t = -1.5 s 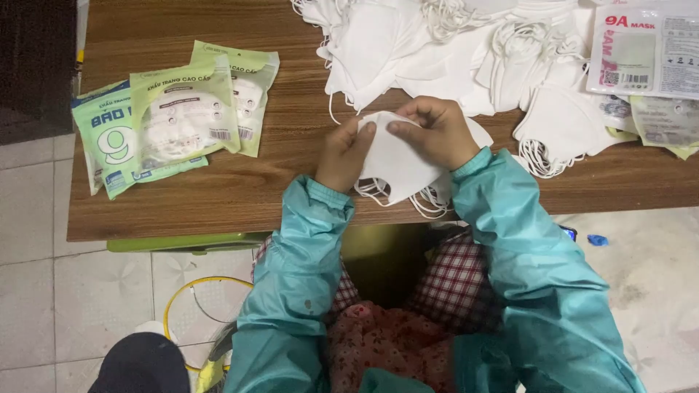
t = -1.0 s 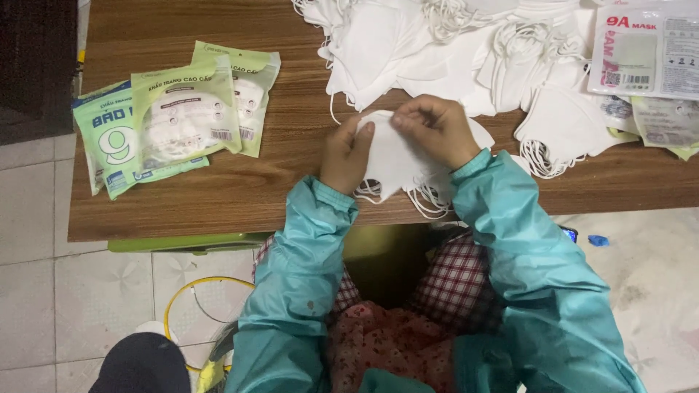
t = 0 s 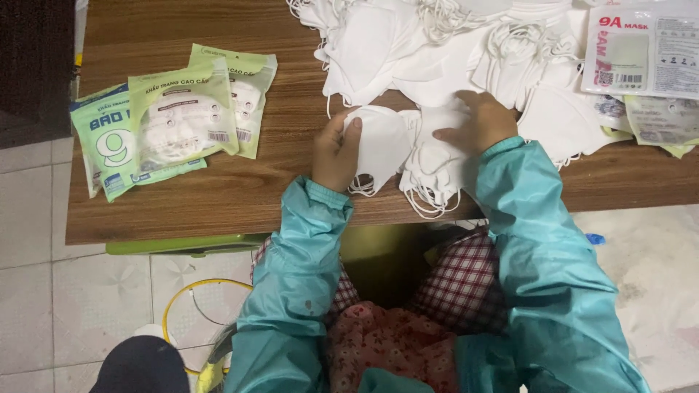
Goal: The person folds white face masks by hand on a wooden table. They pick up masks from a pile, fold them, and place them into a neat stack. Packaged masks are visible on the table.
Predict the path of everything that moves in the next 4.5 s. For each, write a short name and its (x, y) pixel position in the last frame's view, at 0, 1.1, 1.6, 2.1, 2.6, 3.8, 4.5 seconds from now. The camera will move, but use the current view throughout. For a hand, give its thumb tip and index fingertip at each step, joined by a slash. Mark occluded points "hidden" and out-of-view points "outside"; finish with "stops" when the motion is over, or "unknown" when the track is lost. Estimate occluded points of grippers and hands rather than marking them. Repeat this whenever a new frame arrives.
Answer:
stack of white face masks: (378, 142) (351, 128) (378, 141) stops
white face mask: (446, 136) (430, 111) (391, 138) (385, 136) hidden hidden hidden
left hand: (354, 118)/(360, 106) (329, 114)/(328, 98) (353, 121)/(360, 110) (349, 112)/(342, 86) (362, 125)/(371, 110) stops
right hand: (433, 132)/(456, 93) (453, 96)/(455, 84) (393, 124)/(395, 120) (389, 120)/(393, 118) (409, 115)/(414, 110) (425, 144)/(433, 122) (428, 143)/(429, 119)

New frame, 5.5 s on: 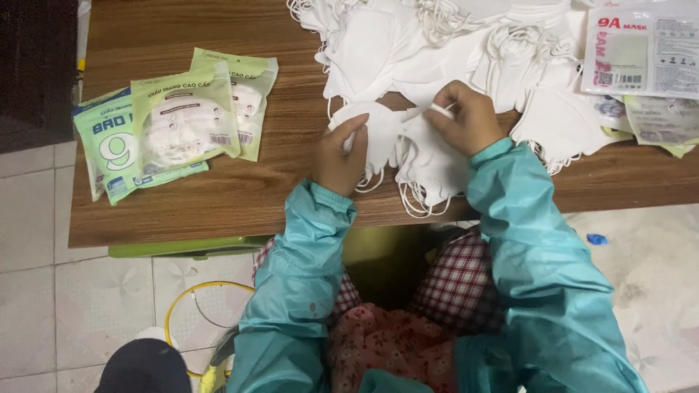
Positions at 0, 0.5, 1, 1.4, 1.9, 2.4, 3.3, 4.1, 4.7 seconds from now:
stack of white face masks: (372, 138) (369, 144) (374, 140) (350, 128) (360, 123) (359, 119) (373, 146) (378, 131) (377, 128)
white face mask: (431, 153) (412, 169) (415, 166) (359, 111) (360, 110) (359, 99) hidden hidden hidden
white face mask: hidden hidden hidden hidden (436, 166) (436, 163) (413, 155) (382, 122) hidden
left hand: (362, 126)/(366, 113) (386, 140)/(389, 133) (401, 153)/(399, 143) (344, 113)/(341, 122) (340, 114)/(343, 142) (349, 118)/(349, 117) (386, 135)/(395, 139) (364, 125)/(369, 123) (361, 122)/(367, 120)
right hand: (433, 113)/(437, 105) (377, 153)/(385, 123) (391, 132)/(395, 125) (405, 138)/(407, 125) (422, 162)/(431, 112) (439, 134)/(434, 121) (392, 138)/(393, 130) (420, 127)/(425, 118) (425, 163)/(427, 120)

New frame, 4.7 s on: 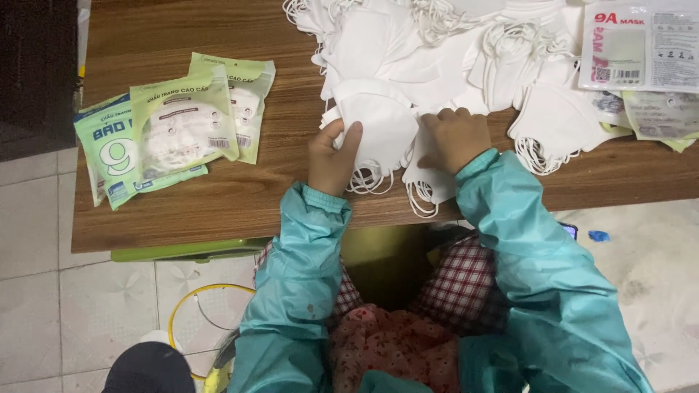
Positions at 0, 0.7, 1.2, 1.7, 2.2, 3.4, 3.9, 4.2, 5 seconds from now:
stack of white face masks: (374, 129) (373, 127) (372, 124) (375, 128) (381, 147) (374, 131) stops
white face mask: (430, 169) (436, 156) (449, 149) (421, 150) (403, 155) hidden hidden hidden hidden
left hand: (358, 123)/(364, 121) (356, 123)/(362, 122) (355, 124)/(359, 122) (376, 134)/(379, 129) (386, 138)/(392, 144) (363, 127)/(366, 127) stops
right hand: (423, 163)/(424, 120) (431, 127)/(436, 118) (445, 105)/(452, 98) (421, 115)/(425, 106) (399, 124)/(401, 114) (411, 167)/(419, 115) (420, 155)/(430, 109) (420, 156)/(429, 113) (424, 155)/(442, 119)

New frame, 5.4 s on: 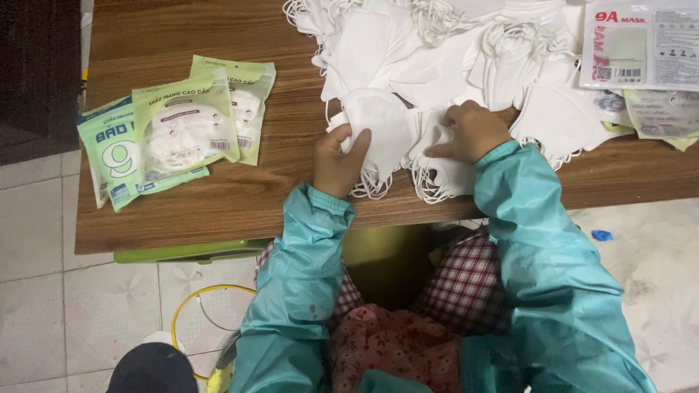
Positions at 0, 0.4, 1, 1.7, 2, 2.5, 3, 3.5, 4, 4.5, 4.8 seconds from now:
white face mask: hidden (451, 160) (451, 160) (451, 160) (451, 160) (450, 151) (447, 154) (445, 147) (438, 135) (407, 147) (390, 137)
left hand: (367, 130)/(370, 130) (367, 129)/(370, 129) (366, 128)/(371, 128) (367, 129)/(369, 132) (367, 127)/(371, 130) (367, 130)/(369, 131) (369, 131)/(374, 135) (369, 132)/(374, 134) (372, 132)/(374, 141) (378, 134)/(385, 134) (362, 126)/(370, 133)
right hand: (429, 151)/(448, 124) (447, 146)/(452, 111) (457, 122)/(454, 118) (455, 142)/(455, 123) (453, 141)/(453, 119) (463, 115)/(458, 109) (452, 142)/(456, 124) (455, 123)/(458, 118) (443, 106)/(448, 98) (403, 119)/(409, 113) (405, 136)/(403, 119)

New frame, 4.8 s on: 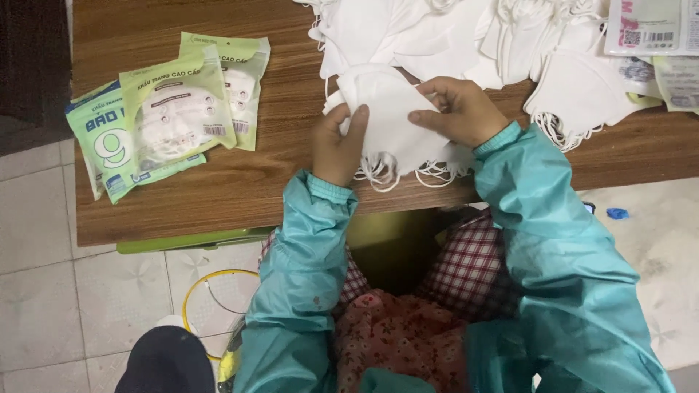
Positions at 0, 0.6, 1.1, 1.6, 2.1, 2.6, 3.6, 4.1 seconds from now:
stack of white face masks: (376, 118) (387, 121) (351, 93) (354, 92) (366, 97) (390, 87) (407, 129) (406, 124)
white face mask: (393, 118) (410, 118) (356, 89) hidden hidden hidden hidden hidden
small bunch of white face masks: (453, 142) (453, 142) (446, 126) (450, 129) (541, 84) hidden hidden hidden
left hand: (363, 107)/(371, 113) (374, 106)/(386, 116) (330, 94)/(333, 91) (332, 93)/(331, 86) (346, 95)/(345, 93) (371, 87)/(369, 96) (397, 105)/(388, 101) (410, 115)/(399, 86)
right hand: (409, 116)/(408, 97) (423, 106)/(425, 100) (447, 121)/(468, 76) (441, 132)/(448, 101) (542, 64)/(572, 23) (435, 88)/(426, 82) (417, 99)/(417, 75) (418, 107)/(414, 95)

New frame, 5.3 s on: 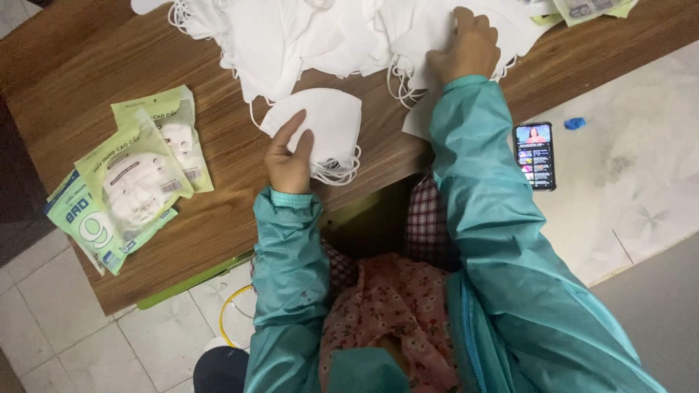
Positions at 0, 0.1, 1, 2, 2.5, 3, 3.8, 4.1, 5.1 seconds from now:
white face mask: (439, 49) (439, 49) (438, 43) (342, 119) hidden hidden hidden hidden hidden
white face mask: hidden hidden hidden hidden (437, 42) (436, 52) (342, 123) hidden hidden
white face mask: hidden hidden hidden hidden hidden hidden hidden (455, 37) (346, 128)
left hand: (310, 133)/(303, 115) (309, 134)/(305, 118) (306, 128)/(309, 126) (305, 123)/(304, 119) (306, 126)/(308, 120) (302, 124)/(301, 129) (313, 123)/(314, 106) (311, 126)/(312, 110) (322, 123)/(316, 112)
right hand: (439, 53)/(456, 16) (441, 55)/(450, 26) (424, 32)/(436, 14) (357, 99)/(357, 84) (444, 55)/(460, 28) (459, 36)/(453, 33) (348, 110)/(348, 104) (390, 52)/(391, 51) (351, 111)/(351, 95)

